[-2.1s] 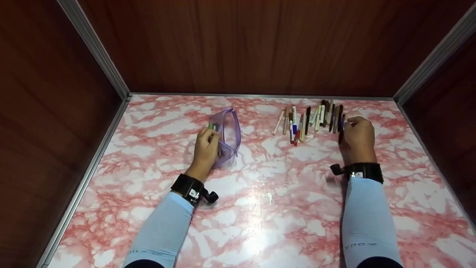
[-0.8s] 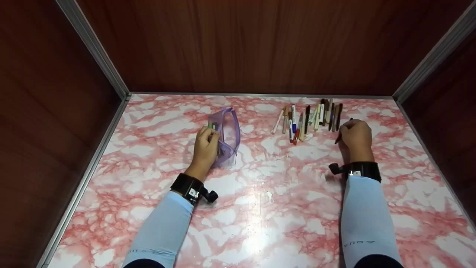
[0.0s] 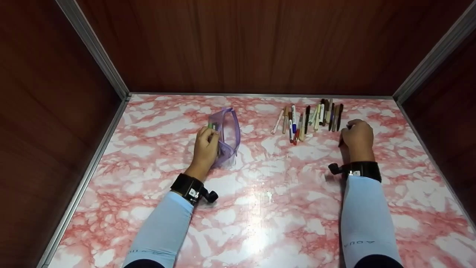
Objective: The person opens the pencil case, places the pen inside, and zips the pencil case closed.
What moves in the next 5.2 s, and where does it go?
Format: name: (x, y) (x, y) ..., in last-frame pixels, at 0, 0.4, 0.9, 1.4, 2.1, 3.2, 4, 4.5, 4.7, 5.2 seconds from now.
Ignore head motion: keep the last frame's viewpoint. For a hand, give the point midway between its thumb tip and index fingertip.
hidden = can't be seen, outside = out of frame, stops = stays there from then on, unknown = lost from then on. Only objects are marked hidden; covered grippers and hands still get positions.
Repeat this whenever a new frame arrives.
blue pen with dark grip: (343, 134) (344, 133) (343, 125) (330, 107) (291, 109) (225, 132) stops
right hand: (350, 123) (353, 121) (354, 111) (345, 94) (304, 95) (239, 124) (306, 109) (336, 115) (340, 117) (340, 119)

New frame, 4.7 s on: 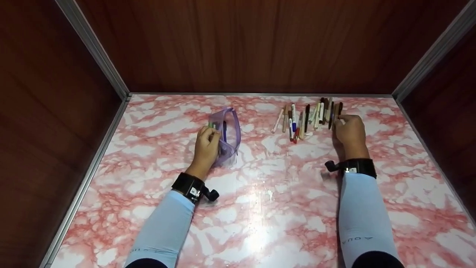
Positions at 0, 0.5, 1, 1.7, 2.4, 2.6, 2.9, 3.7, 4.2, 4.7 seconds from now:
thin black pen: (340, 111) (340, 114) (339, 117) (340, 119) (342, 124) (343, 124) (344, 123) (290, 108) (244, 128) (229, 131)
right hand: (340, 115) (339, 117) (342, 118) (343, 118) (344, 123) (347, 122) (348, 116) (300, 100) (254, 120) (239, 130)

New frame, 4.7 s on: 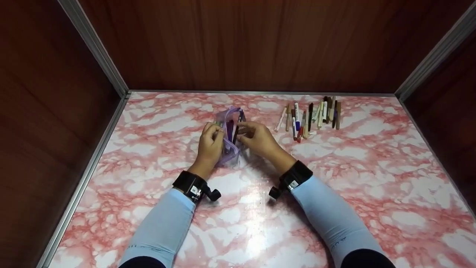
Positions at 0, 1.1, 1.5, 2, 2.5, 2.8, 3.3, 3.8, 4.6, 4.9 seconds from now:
brown wood-tone pen: (338, 115) (338, 115) (338, 115) (340, 111) (340, 111) (341, 112) (345, 116) (344, 117) (333, 111) (302, 102)
right hand: (242, 128) (341, 110) (341, 113) (339, 114) (340, 114) (341, 116) (343, 116) (344, 117) (339, 99) (312, 91)

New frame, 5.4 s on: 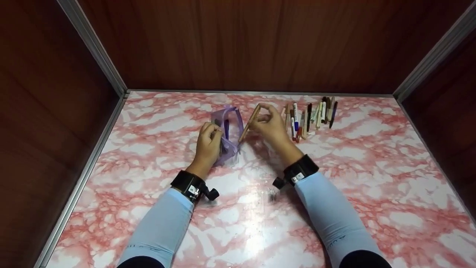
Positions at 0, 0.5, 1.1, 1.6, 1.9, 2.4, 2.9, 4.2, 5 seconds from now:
brown wood-tone pen: (249, 124) (226, 130) stops
blue and black pen: (333, 115) (333, 115) (333, 115) (333, 115) (334, 113) (335, 113) (342, 122) (344, 116) (278, 104)
right hand: (259, 111) (242, 130) (291, 112) (335, 110) (338, 112) (335, 117) (336, 119) (350, 108) (281, 102)

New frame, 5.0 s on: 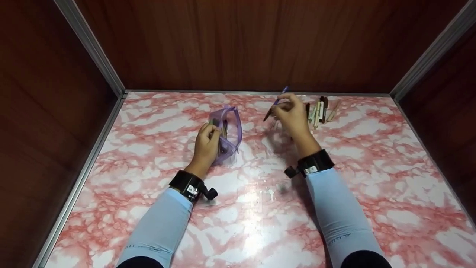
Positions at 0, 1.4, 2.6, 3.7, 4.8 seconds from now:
blue and black pen: (276, 103) (227, 129) stops
beige pen: (334, 111) (334, 111) (333, 109) (335, 121) (329, 125)
right hand: (279, 102) (246, 127) (326, 111) (339, 119) (337, 112)

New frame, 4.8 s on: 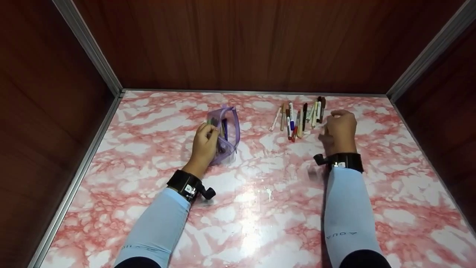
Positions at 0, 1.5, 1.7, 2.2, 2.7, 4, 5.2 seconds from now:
beige pen: (326, 125) (224, 127) stops
dark brown marker: (322, 109) (322, 109) (322, 109) (322, 109) (323, 106) (323, 116) (333, 119)
white marker with black cap: (318, 109) (318, 109) (318, 109) (318, 109) (318, 109) (317, 114) (325, 120)
right hand: (334, 112) (229, 121) (237, 120) (286, 112) (317, 109) (317, 125) (333, 119)

